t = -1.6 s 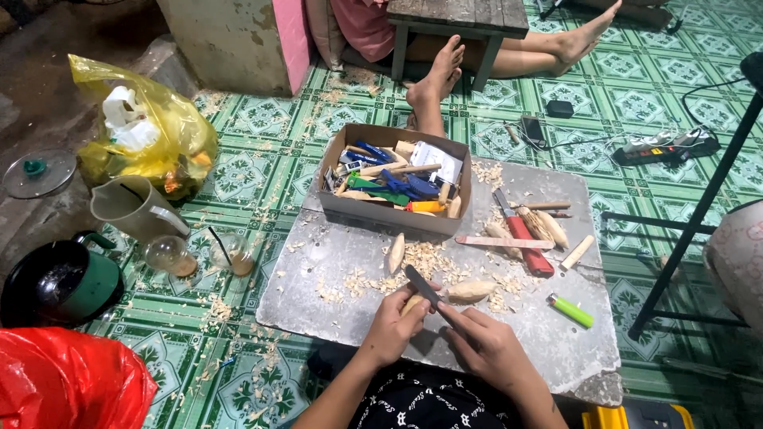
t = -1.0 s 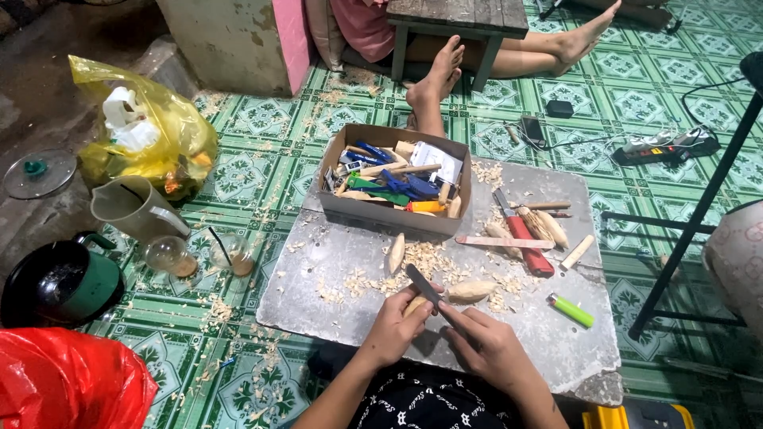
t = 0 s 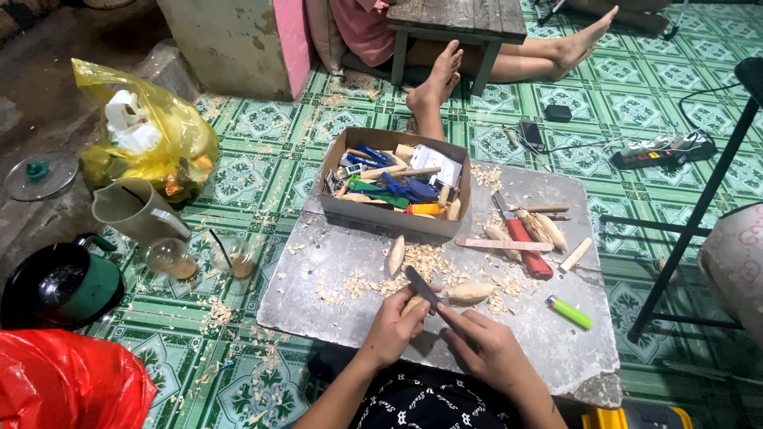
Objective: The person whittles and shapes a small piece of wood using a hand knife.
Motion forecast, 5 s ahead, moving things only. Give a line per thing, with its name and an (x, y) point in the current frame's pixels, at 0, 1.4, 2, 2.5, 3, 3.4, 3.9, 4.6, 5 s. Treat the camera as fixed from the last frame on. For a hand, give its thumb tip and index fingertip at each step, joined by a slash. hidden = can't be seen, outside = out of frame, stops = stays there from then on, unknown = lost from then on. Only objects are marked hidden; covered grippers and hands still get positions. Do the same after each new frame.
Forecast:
flat dark metal blade tool: (427, 292) (428, 231) (470, 200) (463, 211) stops
small pale wood piece: (412, 304) (429, 252) (464, 215) (448, 217) (451, 220) (447, 219) (446, 218) (452, 226) (446, 219)
left hand: (427, 303)/(441, 294) (439, 249)/(445, 259) (482, 214)/(480, 216) (465, 219)/(469, 212) (474, 224)/(472, 220) (473, 222)/(469, 212) (472, 222)/(467, 212) (476, 231)/(467, 228) (470, 223)/(465, 218)
right hand: (447, 336)/(439, 306) (462, 275)/(444, 246) (485, 237)/(475, 212) (490, 239)/(476, 223) stops

